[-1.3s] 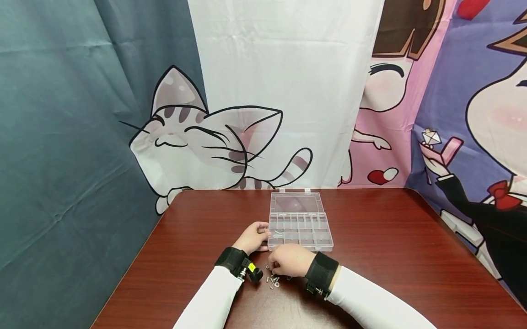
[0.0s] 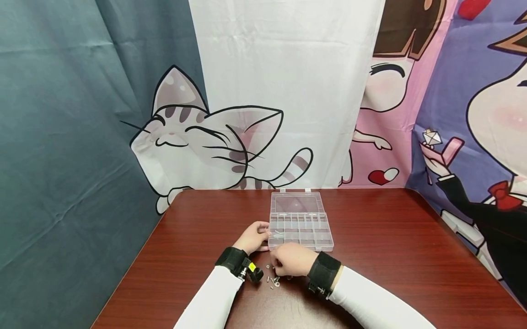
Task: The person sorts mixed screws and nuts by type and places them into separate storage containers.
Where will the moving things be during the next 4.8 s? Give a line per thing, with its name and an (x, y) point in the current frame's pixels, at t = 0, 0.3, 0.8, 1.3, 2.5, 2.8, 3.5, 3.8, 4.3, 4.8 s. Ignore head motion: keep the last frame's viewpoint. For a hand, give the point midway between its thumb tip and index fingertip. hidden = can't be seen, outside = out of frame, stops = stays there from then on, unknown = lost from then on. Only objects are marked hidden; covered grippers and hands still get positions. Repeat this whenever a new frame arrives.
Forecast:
long silver screw: (273, 268) (273, 253) (277, 238) (277, 238) hidden hidden hidden hidden hidden hidden
long silver screw: (275, 279) (275, 279) (275, 279) (275, 279) (275, 279) (275, 279) (271, 278) (271, 278) (272, 274) (274, 255)
right hand: (271, 269) (271, 256) (272, 241) (271, 241) (268, 242) (264, 252) (267, 282) (268, 281) (270, 275) (270, 258)

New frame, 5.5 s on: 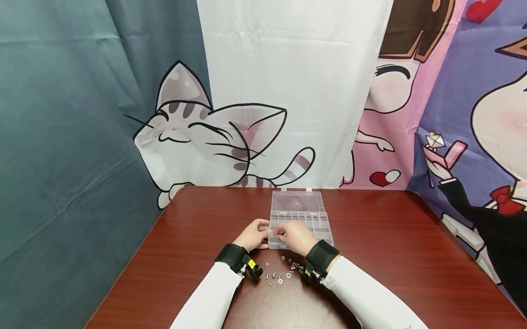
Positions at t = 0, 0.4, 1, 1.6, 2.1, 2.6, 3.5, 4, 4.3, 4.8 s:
small silver nut: (282, 258) (282, 258) (282, 258) (282, 258) (283, 258) (283, 258) (283, 257) (290, 228) stops
right hand: (269, 236) (270, 237) (271, 238) (271, 240) (275, 258) (277, 259) (281, 261) (283, 231) stops

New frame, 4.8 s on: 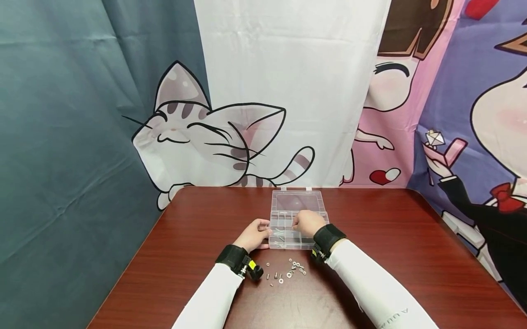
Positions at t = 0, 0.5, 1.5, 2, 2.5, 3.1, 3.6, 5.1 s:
silver hex nut: (294, 263) (294, 263) (294, 263) (294, 263) (294, 263) (294, 263) (294, 252) (293, 227)
right hand: (287, 230) (287, 229) (288, 242) (289, 263) (288, 266) (289, 265) (288, 253) (287, 227)

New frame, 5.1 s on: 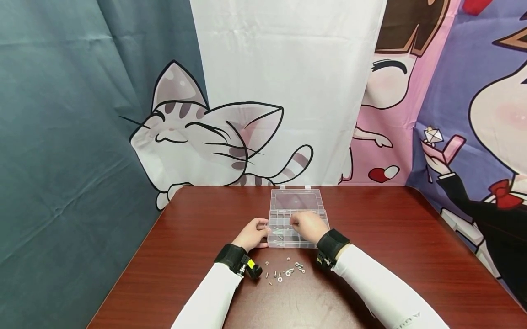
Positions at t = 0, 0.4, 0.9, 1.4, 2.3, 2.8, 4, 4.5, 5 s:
silver hex nut: (296, 263) (296, 263) (296, 263) (296, 263) (297, 263) (298, 254) (294, 225) hidden hidden
right hand: (286, 226) (286, 226) (285, 235) (289, 262) (291, 265) (292, 254) (288, 227) stops

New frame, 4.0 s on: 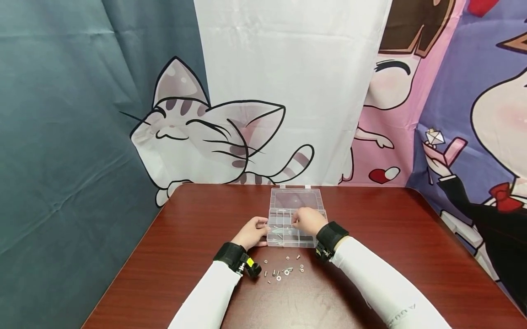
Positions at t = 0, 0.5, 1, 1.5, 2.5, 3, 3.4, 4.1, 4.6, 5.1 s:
short silver screw: (298, 257) (298, 257) (298, 257) (298, 257) (297, 256) (294, 237) (291, 232) (291, 236) hidden hidden
right hand: (287, 227) (287, 226) (286, 223) (288, 251) (294, 257) (288, 239) (285, 233) (284, 237) (284, 237) (284, 261)

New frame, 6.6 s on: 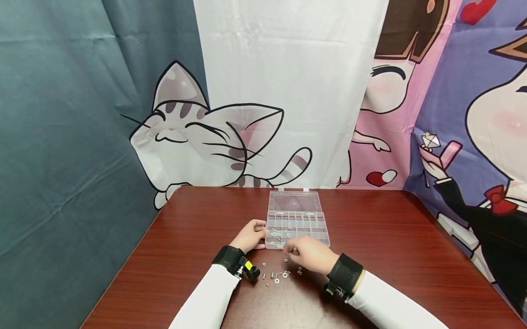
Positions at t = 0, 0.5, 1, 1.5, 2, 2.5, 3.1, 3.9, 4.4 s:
short silver screw: (287, 252) (284, 233) (287, 237) hidden hidden hidden hidden hidden hidden
short silver screw: (272, 275) (272, 275) (272, 275) (272, 275) (272, 275) (272, 275) (271, 274) (271, 272) (275, 260)
right hand: (281, 254) (277, 234) (281, 238) (281, 239) (280, 238) (268, 256) (264, 277) (266, 274) (271, 262)

